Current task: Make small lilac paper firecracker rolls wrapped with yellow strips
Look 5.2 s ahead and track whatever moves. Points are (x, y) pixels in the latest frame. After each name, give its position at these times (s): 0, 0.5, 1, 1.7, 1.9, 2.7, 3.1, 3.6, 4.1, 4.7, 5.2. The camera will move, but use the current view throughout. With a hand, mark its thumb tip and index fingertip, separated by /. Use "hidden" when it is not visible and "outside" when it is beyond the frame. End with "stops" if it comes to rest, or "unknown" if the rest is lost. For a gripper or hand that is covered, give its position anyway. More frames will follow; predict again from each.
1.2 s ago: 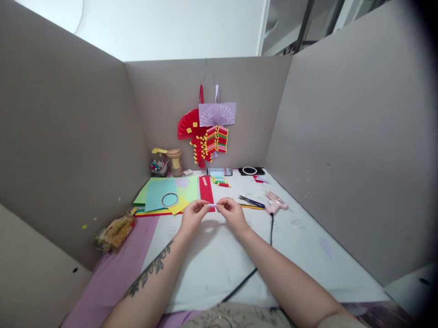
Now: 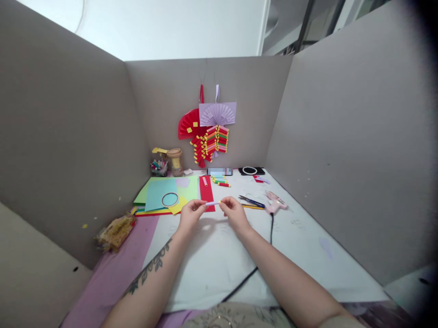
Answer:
right hand: (220, 203)/(222, 204) (222, 201)/(225, 204) (221, 201)/(224, 204) (221, 201)/(221, 199) (218, 204)/(216, 202) (222, 201)/(223, 204) (221, 201)/(225, 204) (221, 201)/(224, 204) (225, 199)/(223, 202) (227, 197)/(227, 204) (224, 199)/(224, 202)

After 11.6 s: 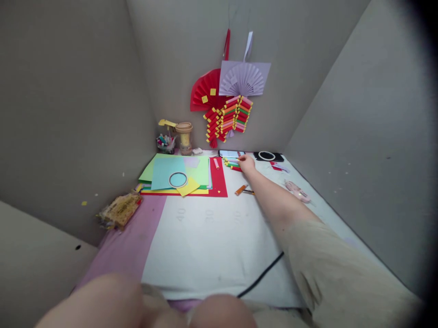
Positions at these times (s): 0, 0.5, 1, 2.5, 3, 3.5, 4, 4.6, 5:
right hand: (238, 162)/(239, 160) (241, 161)/(239, 159) (232, 186)/(229, 186) (137, 201)/(133, 199) (124, 204)/(118, 202) (127, 207)/(116, 202) (132, 214)/(120, 201) (127, 218)/(117, 205) (130, 193)/(134, 192)

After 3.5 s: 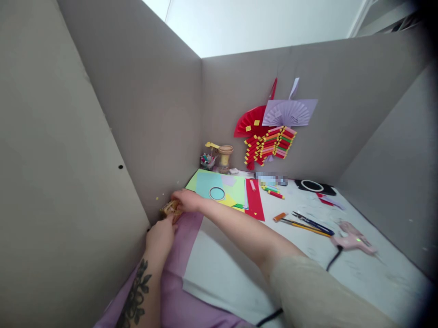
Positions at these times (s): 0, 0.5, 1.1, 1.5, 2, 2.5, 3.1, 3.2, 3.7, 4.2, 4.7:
left hand: (174, 226)/(174, 222) (174, 217)/(173, 213) (171, 215)/(169, 205) (174, 213)/(171, 202) (172, 213)/(174, 208) stops
right hand: (179, 206)/(173, 201) (181, 213)/(174, 201) (178, 215)/(172, 203) (183, 196)/(185, 195) (185, 202)/(182, 202) (187, 200)/(186, 200) (186, 202)/(183, 202) (187, 202)/(185, 202) (188, 200)/(185, 199) stops

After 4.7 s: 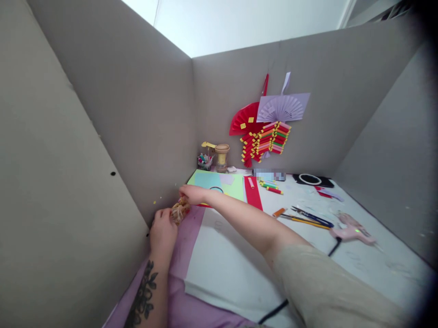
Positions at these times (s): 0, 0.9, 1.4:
right hand: (186, 198)/(183, 198) (178, 195)/(174, 194) (178, 190)/(174, 190)

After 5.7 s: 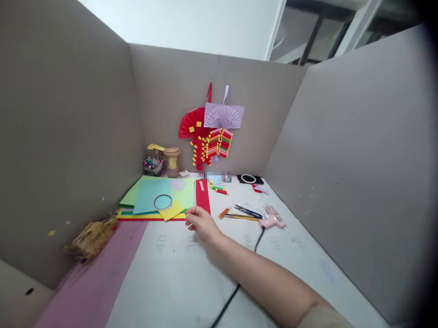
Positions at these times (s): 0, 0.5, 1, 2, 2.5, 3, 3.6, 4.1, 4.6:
right hand: (187, 218)/(188, 215) (195, 218)/(197, 216) (199, 215)/(201, 215) (203, 261)/(210, 230) (130, 306)/(129, 277) (119, 250)/(115, 247) (174, 210)/(176, 188) outside/(114, 304) (214, 202)/(191, 205)

